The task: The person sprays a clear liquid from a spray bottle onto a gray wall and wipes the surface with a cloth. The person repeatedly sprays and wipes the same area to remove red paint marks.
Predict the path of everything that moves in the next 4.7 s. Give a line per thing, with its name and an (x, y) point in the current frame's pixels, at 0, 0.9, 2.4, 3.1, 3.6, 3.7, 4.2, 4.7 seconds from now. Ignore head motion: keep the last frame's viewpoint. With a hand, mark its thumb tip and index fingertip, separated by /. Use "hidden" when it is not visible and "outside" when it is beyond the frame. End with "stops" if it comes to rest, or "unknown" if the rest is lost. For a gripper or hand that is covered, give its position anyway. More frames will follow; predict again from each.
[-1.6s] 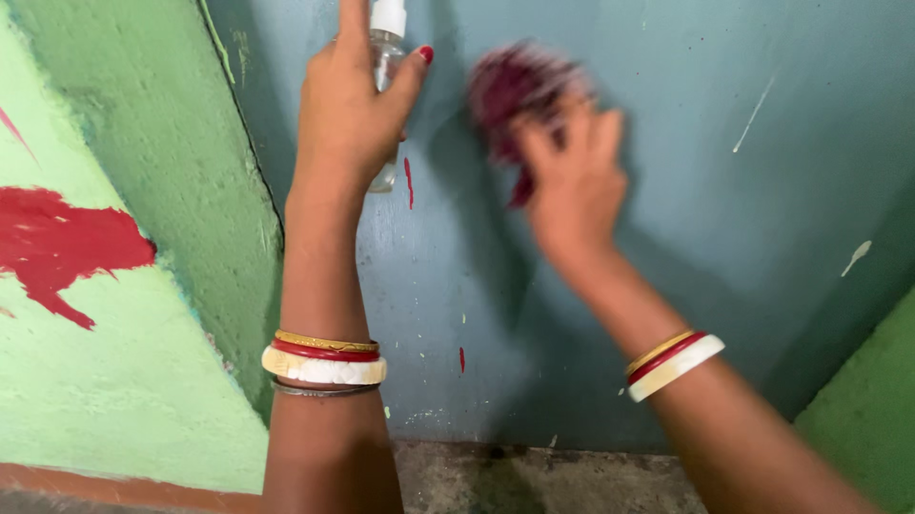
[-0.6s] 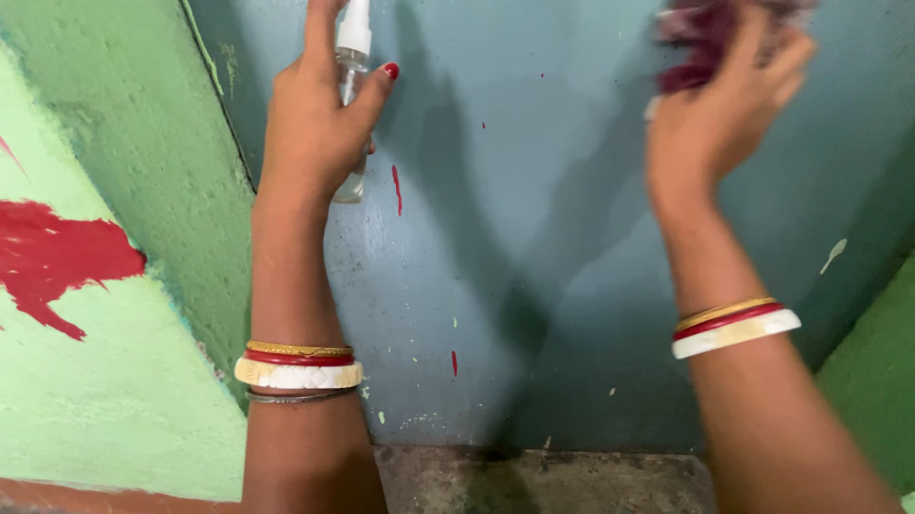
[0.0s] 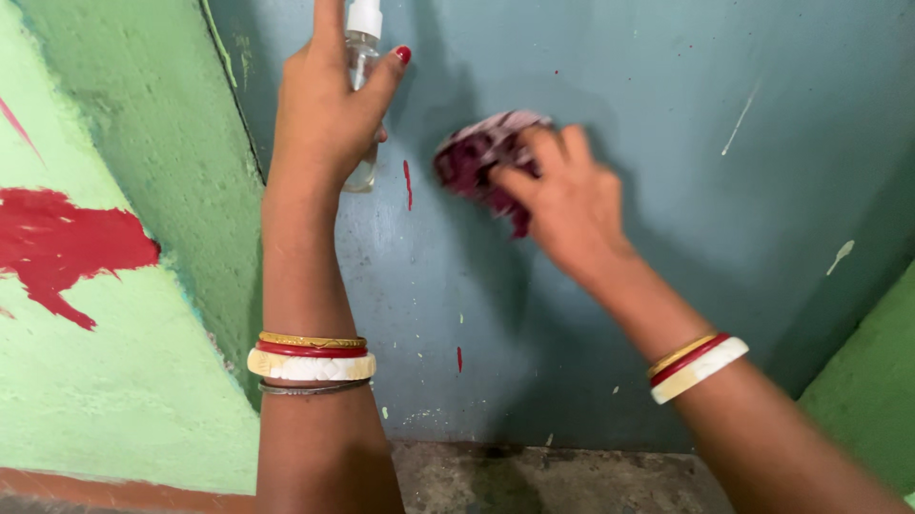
clear spray bottle with white nozzle: (362, 86) (389, 91) (403, 98) (427, 112) (363, 104) (335, 91) (334, 79) (348, 84)
maroon and white checked cloth: (489, 161) (462, 187) (579, 108) (670, 50) (735, 1) outside (425, 267) (723, 36)
left hand: (400, 56)/outside (428, 65)/outside (439, 90)/(418, 6) (448, 96)/(431, 20) (385, 83)/(363, 5) (358, 67)/outside (357, 53)/outside (368, 64)/outside
right hand: (524, 198)/(495, 175) (498, 217)/(469, 198) (611, 165)/(585, 116) (684, 112)/(671, 60) (688, 92)/outside (612, 104)/(635, 1) (455, 294)/(429, 277) (703, 131)/(702, 60)

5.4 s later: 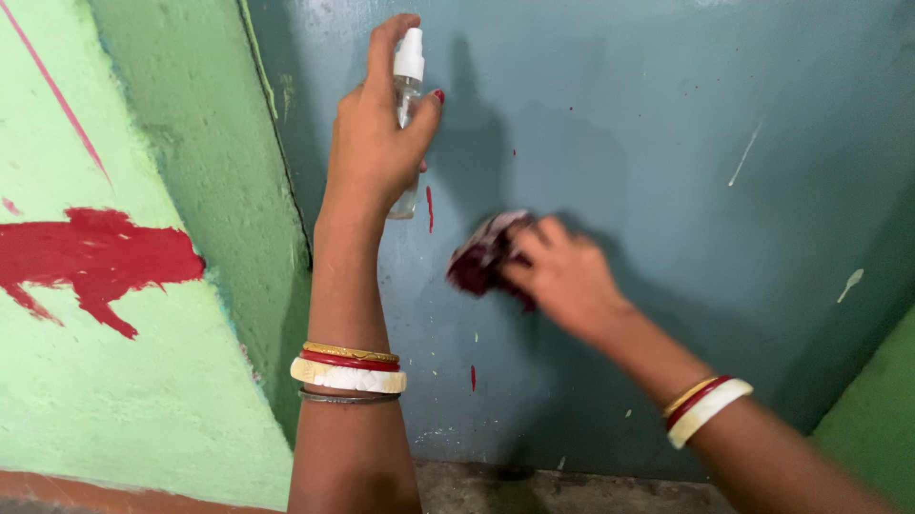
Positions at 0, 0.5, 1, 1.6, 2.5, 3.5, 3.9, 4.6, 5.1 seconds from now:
clear spray bottle with white nozzle: (406, 117) (392, 120) (420, 122) (406, 125) (401, 122) (380, 123) (353, 112) (348, 90) (412, 78)
maroon and white checked cloth: (489, 256) (768, 70) (481, 245) (802, 79) (514, 186) hidden hidden (727, 85) (571, 114)
left hand: (430, 100)/(408, 18) (416, 105)/(398, 25) (447, 103)/(426, 25) (430, 110)/(413, 32) (427, 104)/(404, 34) (404, 107)/(382, 27) (376, 80)/(319, 20) (356, 61)/(262, 13) (435, 55)/(395, 31)
right hand: (524, 278)/(501, 269) (757, 148)/(757, 79) (512, 273)/(487, 258) (795, 126)/(813, 58) (556, 223)/(521, 199) unknown

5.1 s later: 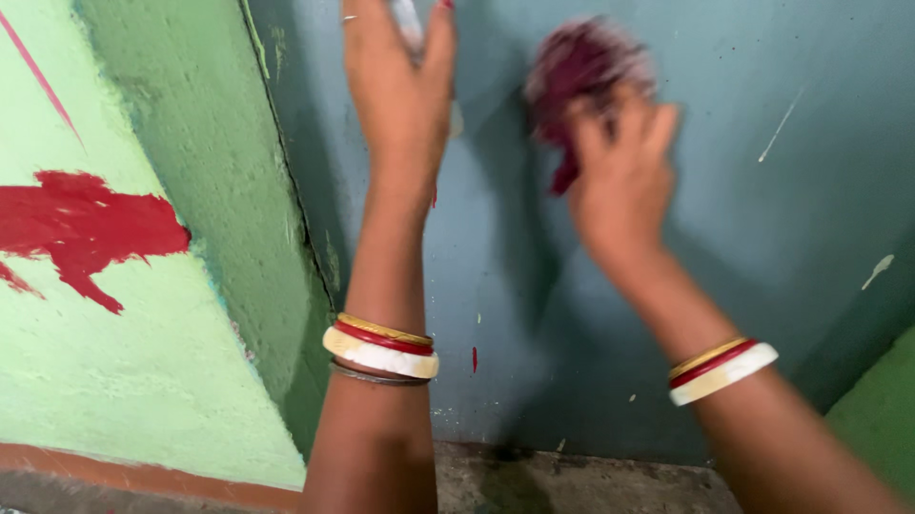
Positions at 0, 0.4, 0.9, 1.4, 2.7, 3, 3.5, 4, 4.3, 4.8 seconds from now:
clear spray bottle with white nozzle: (415, 39) (426, 35) (385, 37) (433, 49) (452, 52) (447, 60) (441, 62) (452, 57) (454, 58) (437, 68)
maroon and white checked cloth: (583, 83) (503, 245) (810, 57) (490, 209) (488, 256) (559, 267) (845, 62) (476, 253) (526, 189) (871, 57)
left hand: (440, 12)/outside (451, 4)/outside (409, 17)/outside (463, 23)/outside (483, 46)/outside (472, 59)/outside (465, 68)/outside (471, 54)/outside (475, 52)/outside (457, 57)/outside
right hand: (597, 160)/(574, 108) (542, 268)/(515, 255) (781, 132)/(800, 63) (526, 239)/(501, 219) (518, 285)/(498, 272) (589, 290)/(572, 280) (819, 118)/(844, 58) (502, 277)/(478, 265) (558, 218)/(536, 205) (850, 96)/(898, 17)

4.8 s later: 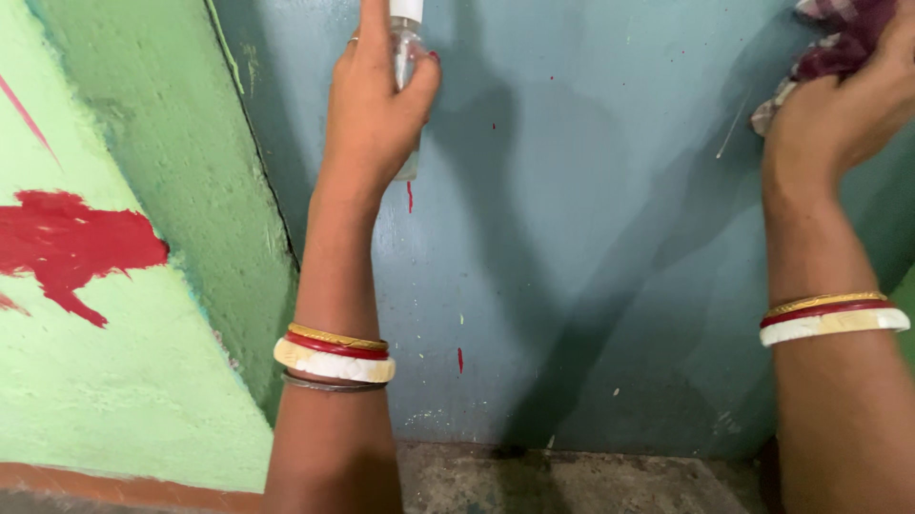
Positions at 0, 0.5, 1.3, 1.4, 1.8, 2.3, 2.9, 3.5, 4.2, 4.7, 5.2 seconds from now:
clear spray bottle with white nozzle: (406, 71) (347, 64) (358, 70) (352, 65) (372, 56) (275, 43) (345, 29) (448, 68) (481, 61) (475, 66) (469, 72)
maroon and white checked cloth: (836, 46) (637, 43) (782, 22) (812, 20) outside outside (460, 218) (704, 46) (745, 64) (745, 63) (788, 49)
left hand: (425, 60)/outside (364, 34)/outside (382, 54)/outside (377, 50)/outside (394, 46)/outside (289, 13)/outside outside (459, 49)/outside (500, 61)/(469, 26) unknown
right hand: (818, 85)/(859, 6) (657, 104)/(651, 20) (778, 109)/(777, 34) (801, 106)/(813, 29) outside (359, 13)/outside (492, 242)/(469, 225) (699, 133)/(688, 65) (752, 150)/(745, 74) (765, 108)/(758, 33) (813, 91)/(818, 18)

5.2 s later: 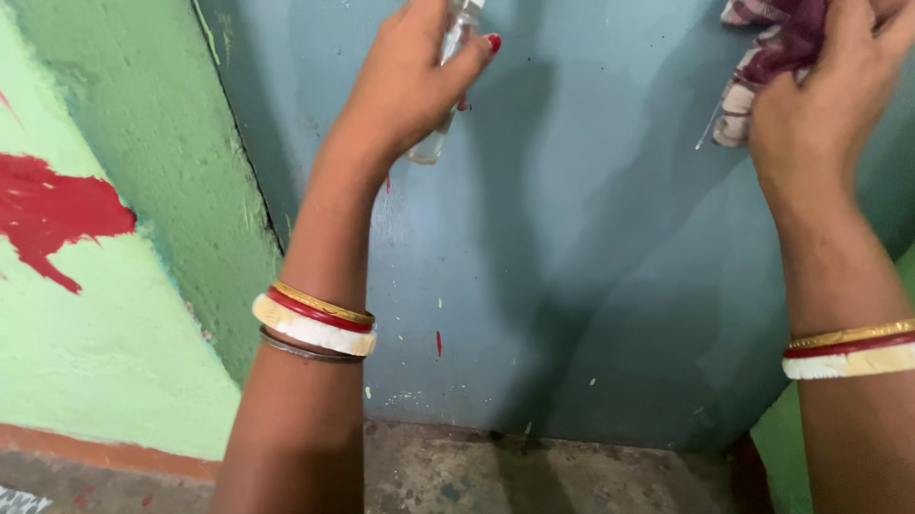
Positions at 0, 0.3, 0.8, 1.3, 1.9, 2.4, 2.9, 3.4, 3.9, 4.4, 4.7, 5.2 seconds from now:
clear spray bottle with white nozzle: (450, 54) (415, 55) (420, 73) (419, 70) (429, 77) (458, 73) (446, 64) (464, 72) (442, 72) (441, 63) (441, 69) (425, 71)
maroon and white checked cloth: (775, 46) (720, 36) (431, 229) (693, 60) (602, 79) (536, 193) (778, 55) (482, 262) (745, 52) (511, 119) (469, 270) (709, 60)
left hand: (491, 38)/(468, 22) (434, 9)/outside outside/(414, 17) outside/(419, 16) (450, 1)/(428, 20) outside outside/(447, 3) outside/(460, 2) outside/(439, 18) (461, 13)/(429, 3) outside/(433, 16) outside/(415, 17)
right hand: (798, 89)/(805, 14) (723, 89)/outside (469, 253)/(441, 233) (725, 115)/(702, 68) (617, 151)/(591, 110) (569, 222)/(549, 208) (760, 139)/(763, 69) (516, 287)/(492, 272) (760, 96)/(752, 28) (544, 187)/(515, 146) (504, 290)/(480, 278) (749, 116)/(717, 87)

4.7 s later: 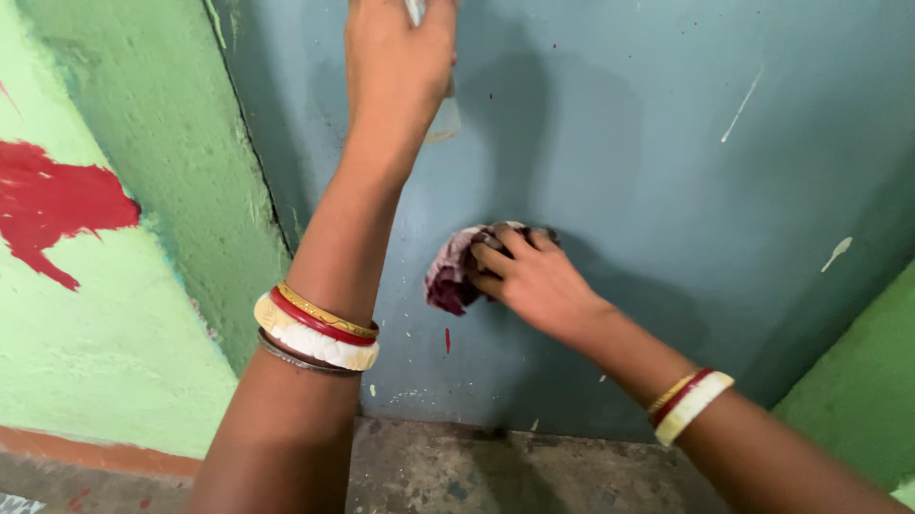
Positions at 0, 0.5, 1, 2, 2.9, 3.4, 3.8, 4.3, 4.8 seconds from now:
clear spray bottle with white nozzle: (437, 60) (421, 62) (431, 67) (417, 57) (332, 69) (339, 83) (343, 68) (401, 43) (462, 40)
maroon and white checked cloth: (466, 264) (708, 52) (486, 199) (756, 34) (705, 50) (530, 57) (484, 106) (805, 40) (487, 275)
left hand: outside/(429, 6) outside/(411, 7) outside outside (354, 51)/outside (361, 66)/outside (365, 38)/outside (427, 6)/outside (489, 25)/outside
right hand: (500, 285)/(477, 272) (749, 109)/(716, 80) (529, 238)/(506, 221) (743, 95)/(796, 21) (714, 84)/(710, 35) (576, 103)/(560, 48) (527, 152)/(495, 122) (795, 108)/(826, 24) (517, 294)/(487, 272)

